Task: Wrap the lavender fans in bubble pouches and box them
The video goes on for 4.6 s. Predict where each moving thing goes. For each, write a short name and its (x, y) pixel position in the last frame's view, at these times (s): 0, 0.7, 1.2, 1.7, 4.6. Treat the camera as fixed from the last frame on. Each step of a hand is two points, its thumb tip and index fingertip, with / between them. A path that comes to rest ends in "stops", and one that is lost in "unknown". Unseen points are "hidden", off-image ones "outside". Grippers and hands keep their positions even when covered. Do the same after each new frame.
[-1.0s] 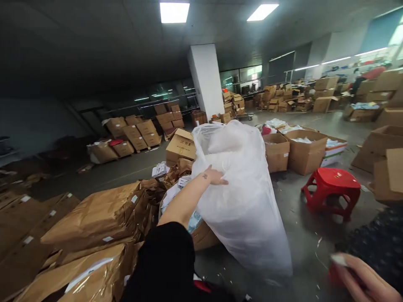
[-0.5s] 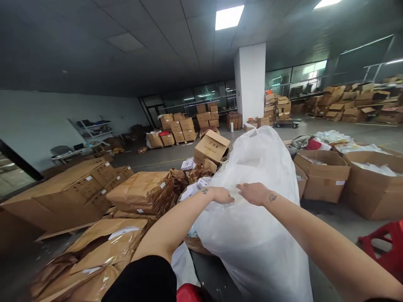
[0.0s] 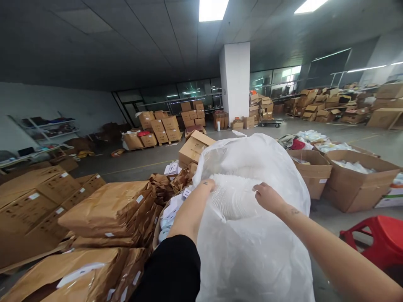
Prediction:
stack of bubble pouches: (234, 195) (229, 174) hidden hidden hidden
right hand: (260, 194)/(255, 191) (255, 176)/(258, 181) unknown

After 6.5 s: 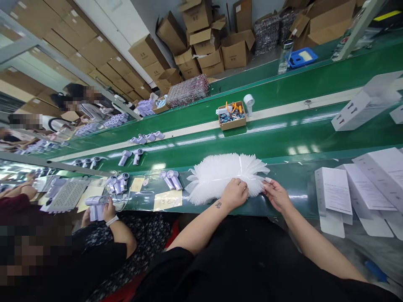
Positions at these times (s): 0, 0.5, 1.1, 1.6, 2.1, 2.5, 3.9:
thin white tie string: (240, 166) (238, 163) (245, 170) (252, 184) (245, 179) (241, 173) hidden
left hand: (247, 188)/(246, 188) (254, 185)/(251, 176) (244, 169)/(245, 170) (234, 172)/(240, 170) (238, 177)/(239, 178) (235, 165)/(237, 161) (164, 174)/(168, 171)
right hand: (264, 185)/(264, 180) (262, 183)/(263, 178) (244, 176)/(243, 172) (243, 178)/(242, 178) (244, 179)/(244, 180) (247, 179)/(247, 183) (259, 170)/(263, 175)

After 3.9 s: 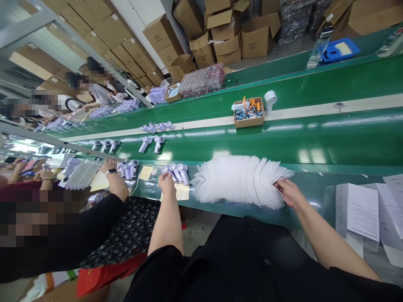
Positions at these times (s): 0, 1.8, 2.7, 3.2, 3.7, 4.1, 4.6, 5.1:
lavender handheld fan: (184, 173) (184, 173) (299, 216) (318, 234) (293, 217) (299, 230) (301, 236) (306, 231)
clear bubble pouch: hidden hidden hidden (291, 179) (287, 187) (306, 182) (347, 229) (349, 207)
left hand: (174, 169)/(178, 165) (227, 183)/(228, 181) (283, 210)/(280, 218) (282, 193)/(281, 192) (295, 206)/(293, 206) (299, 209)/(299, 211) (285, 223)/(289, 221) (295, 207)/(298, 205)
right hand: (275, 177)/(278, 182) (304, 202)/(308, 202) (301, 212)/(291, 207) (340, 236)/(334, 227) (320, 223)/(304, 212) (304, 224)/(302, 205) (301, 229)/(297, 227) (311, 228)/(311, 219)

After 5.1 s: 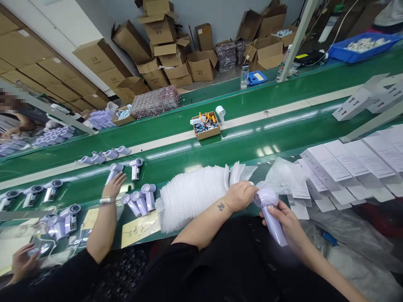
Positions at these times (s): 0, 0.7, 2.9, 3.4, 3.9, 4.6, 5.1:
lavender handheld fan: (149, 195) (149, 195) (149, 195) (144, 196) (154, 187) (289, 205) (276, 214)
clear bubble pouch: (283, 180) (271, 206) hidden hidden hidden hidden hidden
clear bubble pouch: hidden hidden hidden hidden hidden (244, 185) (253, 208)
white fan box: (295, 183) (295, 183) (271, 179) (272, 129) stops
left hand: (254, 194)/(256, 192) (275, 212)/(280, 200) (289, 192)/(282, 179) (154, 192)/(161, 194) (156, 187)/(155, 191) (246, 203)/(247, 200) (254, 199)/(256, 199)
right hand: (268, 207)/(268, 200) (280, 213)/(280, 218) (283, 188)/(283, 174) unknown

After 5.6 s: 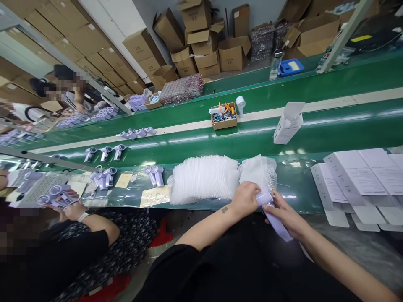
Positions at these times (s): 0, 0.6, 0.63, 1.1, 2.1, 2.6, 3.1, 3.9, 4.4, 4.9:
lavender handheld fan: (275, 216) (261, 204) (261, 206) (261, 215) (288, 187) (322, 161) (313, 161) hidden hidden hidden
clear bubble pouch: (259, 191) (260, 182) (259, 185) (267, 209) (277, 188) (309, 163) (298, 163) hidden hidden hidden
white fan box: (329, 189) (329, 189) (329, 189) (329, 189) (325, 187) (308, 180) (293, 174) (293, 174) (317, 149) (345, 121)
left hand: (257, 199)/(260, 199) (250, 195)/(253, 195) (251, 199)/(254, 199) (256, 206)/(259, 204) (272, 181)/(272, 182) (290, 153)/(282, 153) (289, 154)/(284, 156) (319, 196)/(316, 180) (155, 172)/(159, 175) (165, 168)/(164, 175)
right hand: (264, 207)/(268, 191) (261, 193)/(265, 195) (262, 194)/(265, 195) (279, 215)/(289, 226) (348, 188)/(360, 198) unknown

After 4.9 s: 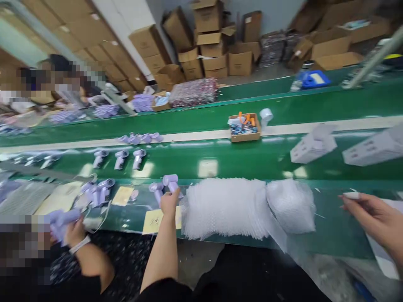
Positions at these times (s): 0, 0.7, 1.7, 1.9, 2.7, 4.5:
lavender handheld fan: (172, 185) (356, 237) (339, 257) (339, 258) (335, 259) (352, 253)
clear bubble pouch: hidden (289, 208) (309, 222) (319, 228) (326, 230) (366, 257)
left hand: (182, 188)/(180, 196) (291, 230)/(291, 226) (309, 223)/(311, 226) (316, 236)/(317, 238) (321, 245)/(318, 246) (361, 247)/(349, 244)

